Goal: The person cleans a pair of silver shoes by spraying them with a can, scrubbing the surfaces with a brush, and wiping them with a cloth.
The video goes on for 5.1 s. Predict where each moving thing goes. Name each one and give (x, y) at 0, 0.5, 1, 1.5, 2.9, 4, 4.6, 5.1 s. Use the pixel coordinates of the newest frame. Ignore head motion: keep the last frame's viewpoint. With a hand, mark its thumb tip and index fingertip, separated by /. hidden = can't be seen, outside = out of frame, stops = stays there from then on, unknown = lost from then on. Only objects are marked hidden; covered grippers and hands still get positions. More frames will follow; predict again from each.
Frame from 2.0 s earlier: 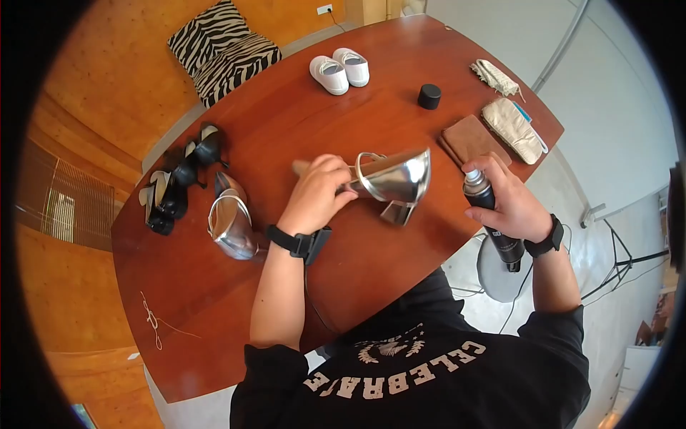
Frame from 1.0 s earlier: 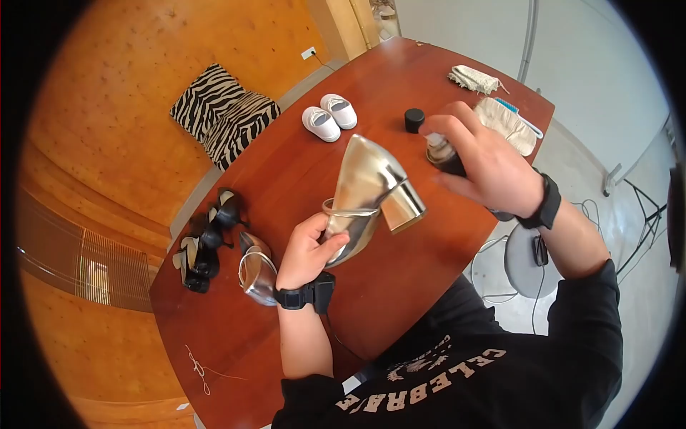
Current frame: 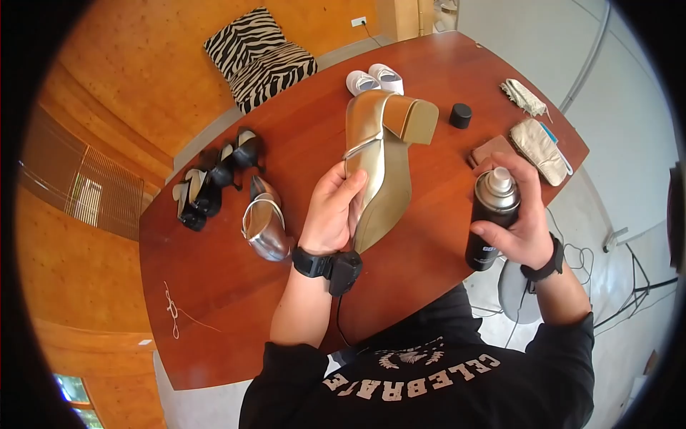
silver block-heel shoe: (378, 164) (390, 158) (408, 188) (405, 192) (398, 201) stops
black spray can: (491, 220) (498, 223) (593, 129) (576, 124) stops
white and blue scrub brush: (555, 144) (555, 144) (555, 144) (555, 144) (555, 144) (553, 140) (567, 122) (422, 179)
left hand: (354, 175)/(364, 168) (389, 195)/(382, 182) (400, 217)/(394, 210) (394, 220)/(392, 209) (386, 225)/(391, 210) (386, 223)/(384, 214) (373, 226)/(371, 205) (364, 227)/(360, 190)
right hand: (469, 235)/(487, 163) (492, 215)/(493, 159) (598, 104)/(610, 92) (582, 106)/(593, 99) (566, 163)/(565, 163) (555, 158)/(561, 163) (568, 140)/(574, 140) (440, 214)/(438, 168)

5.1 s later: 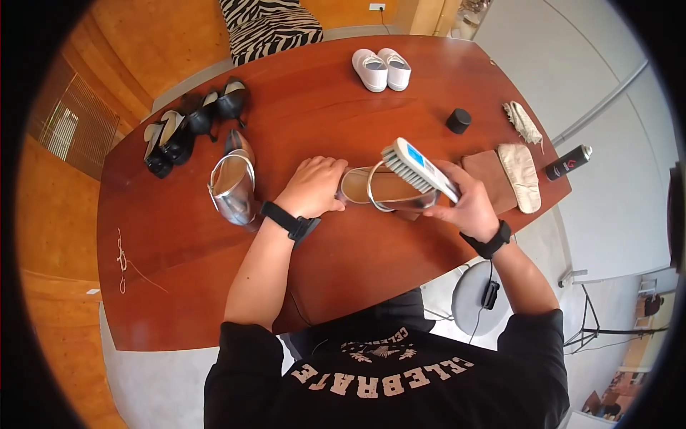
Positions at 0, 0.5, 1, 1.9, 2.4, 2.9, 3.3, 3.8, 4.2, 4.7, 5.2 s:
silver block-heel shoe: (381, 189) (393, 174) (412, 133) (416, 137) stops
silver block-heel shoe: (234, 181) (234, 181) (234, 181) (254, 179) (259, 188) (262, 193) (254, 195) (257, 195) (259, 203) stops
white and blue scrub brush: (420, 171) (438, 147) (452, 119) (327, 109) (328, 118) (313, 125) (304, 143) (305, 146) (297, 157) (296, 160) (294, 162)
left hand: (338, 207)/(343, 167) (343, 193)/(342, 153) (296, 173)/(286, 126) (253, 205)/(237, 187) (239, 216)/(230, 193) (253, 226)/(237, 202) (235, 224)/(217, 202) (238, 218)/(224, 216) (246, 226)/(239, 239) (231, 226)/(238, 223) (237, 228)/(239, 234)
right hand: (424, 211)/(431, 165) (422, 192)/(431, 166) (430, 154)/(447, 138) (322, 145)/(317, 139) (338, 147)/(337, 146) (340, 145)/(344, 147) (327, 164)/(339, 155) (328, 167)/(328, 144) (323, 183)/(314, 153) (321, 189)/(317, 155) (320, 191)/(310, 156)

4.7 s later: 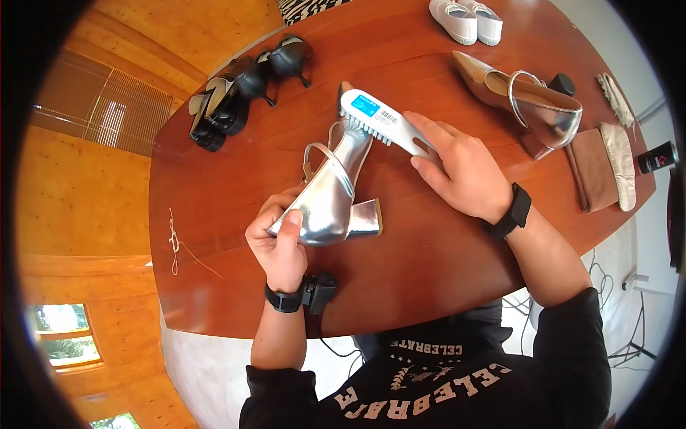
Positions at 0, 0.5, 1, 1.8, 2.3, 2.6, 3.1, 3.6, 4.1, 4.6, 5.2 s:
silver block-heel shoe: (332, 179) (333, 180) (332, 181) (333, 183) (332, 182) (331, 182) (329, 182) (329, 181) (329, 181) (353, 181) (328, 197)
white and blue scrub brush: (384, 122) (382, 125) (381, 126) (379, 125) (378, 126) (368, 139) (371, 136) (369, 135) (359, 144) (395, 122) (375, 133)
left hand: (294, 213)/(304, 208) (303, 216)/(306, 222) (306, 216)/(302, 232) (316, 223)/(306, 243) (313, 223)/(303, 244) (313, 223)/(303, 244) (313, 222)/(306, 242) (313, 223)/(305, 243) (315, 220)/(308, 240) (390, 236)/(363, 246) (321, 247)/(299, 241)
right hand: (418, 163)/(412, 117) (417, 166)/(403, 118) (419, 171)/(399, 127) (422, 170)/(397, 129) (423, 172)/(396, 131) (421, 180)/(390, 140) (420, 179)/(390, 139) (421, 181)/(389, 140) (418, 186)/(386, 143) (432, 162)/(414, 122) (420, 176)/(399, 129)

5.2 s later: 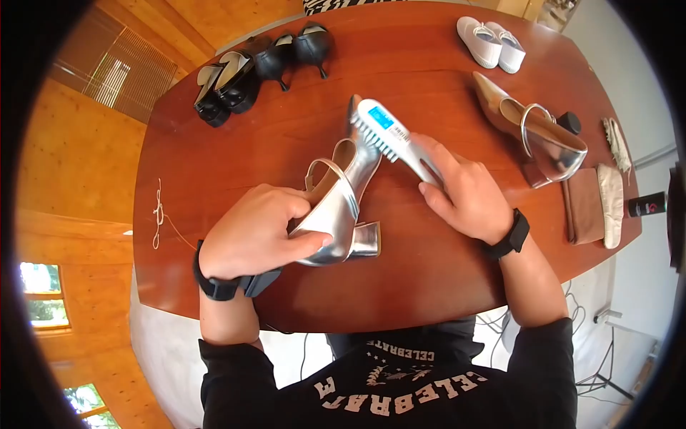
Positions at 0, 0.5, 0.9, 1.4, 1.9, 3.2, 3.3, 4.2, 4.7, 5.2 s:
silver block-heel shoe: (338, 193) (342, 193) (362, 186) (359, 188) (355, 188) (368, 181) (368, 179) (365, 179) (331, 196) (325, 192)
white and blue scrub brush: (392, 137) (388, 141) (406, 133) (404, 133) (411, 139) (406, 123) (415, 118) (397, 121) (383, 135) (392, 139)
left hand: (323, 242)/(299, 233) (336, 253)/(311, 232) (350, 255)/(345, 237) (348, 253)/(327, 245) (351, 253)/(330, 245) (387, 251)/(354, 241) (389, 250)/(357, 241) (384, 248)/(357, 240) (306, 242)/(296, 244) (287, 237)/(281, 244)
right hand: (428, 186)/(417, 138) (423, 192)/(415, 143) (428, 175)/(427, 138) (427, 176)/(428, 145) (432, 182)/(436, 155) (441, 163)/(434, 132) (448, 156)/(442, 126) (433, 164)/(424, 137) (418, 193)/(406, 143) (417, 202)/(409, 141)

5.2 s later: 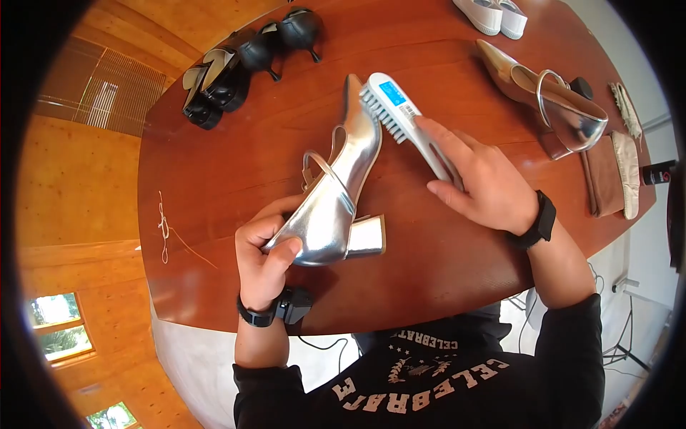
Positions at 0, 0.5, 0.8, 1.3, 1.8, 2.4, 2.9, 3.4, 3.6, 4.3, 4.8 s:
silver block-heel shoe: (334, 186) (335, 186) (334, 185) (335, 183) (334, 188) (341, 191) (343, 187) (342, 188) (340, 186) (354, 195) (351, 197)
white and blue scrub brush: (403, 118) (403, 127) (402, 127) (400, 117) (384, 101) (398, 133) (409, 130) (389, 159) (416, 128) (424, 113) (426, 108)
left hand: (298, 242)/(293, 248) (298, 241)/(293, 249) (301, 243)/(294, 250) (301, 242)/(295, 248) (307, 245)/(305, 244) (320, 248)/(296, 255) (323, 250)/(302, 247) (319, 246)/(307, 235) (318, 248)/(307, 232) (332, 260)/(307, 249) (312, 254)/(296, 238)
right hand: (437, 186)/(422, 119) (438, 196)/(423, 125) (440, 194)/(425, 130) (432, 179)/(421, 119) (410, 157)/(402, 101) (439, 199)/(425, 136) (441, 199)/(430, 136) (436, 224)/(421, 157) (442, 198)/(436, 135) (454, 173)/(453, 123) (455, 172)/(453, 122)

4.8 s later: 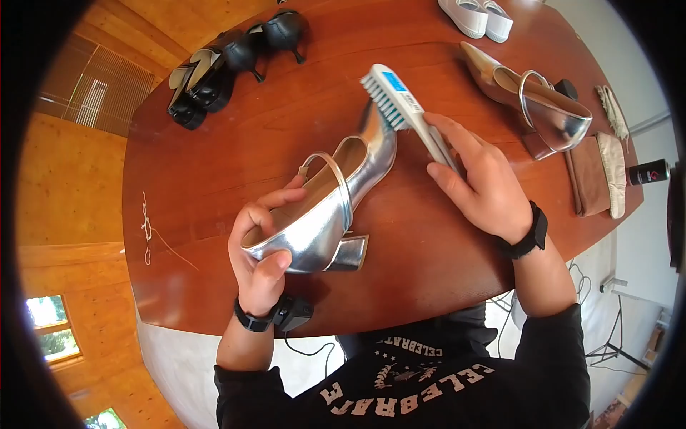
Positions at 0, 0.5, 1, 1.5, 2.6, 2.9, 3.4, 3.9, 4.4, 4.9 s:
white and blue scrub brush: (404, 107) (411, 111) (387, 120) (405, 117) (404, 110) (396, 105) (387, 108) (397, 106) (379, 109) (386, 102)
left hand: (288, 252)/(273, 237) (296, 251)/(275, 246) (304, 248)/(279, 248) unknown
right hand: (433, 170)/(432, 121) (434, 171)/(435, 119) (425, 188)/(422, 127) (428, 186)/(424, 126) (434, 156)/(437, 117) (431, 156)/(430, 121) (425, 168)/(423, 125) (427, 168)/(423, 119) (422, 172)/(418, 127) (424, 157)/(418, 115)

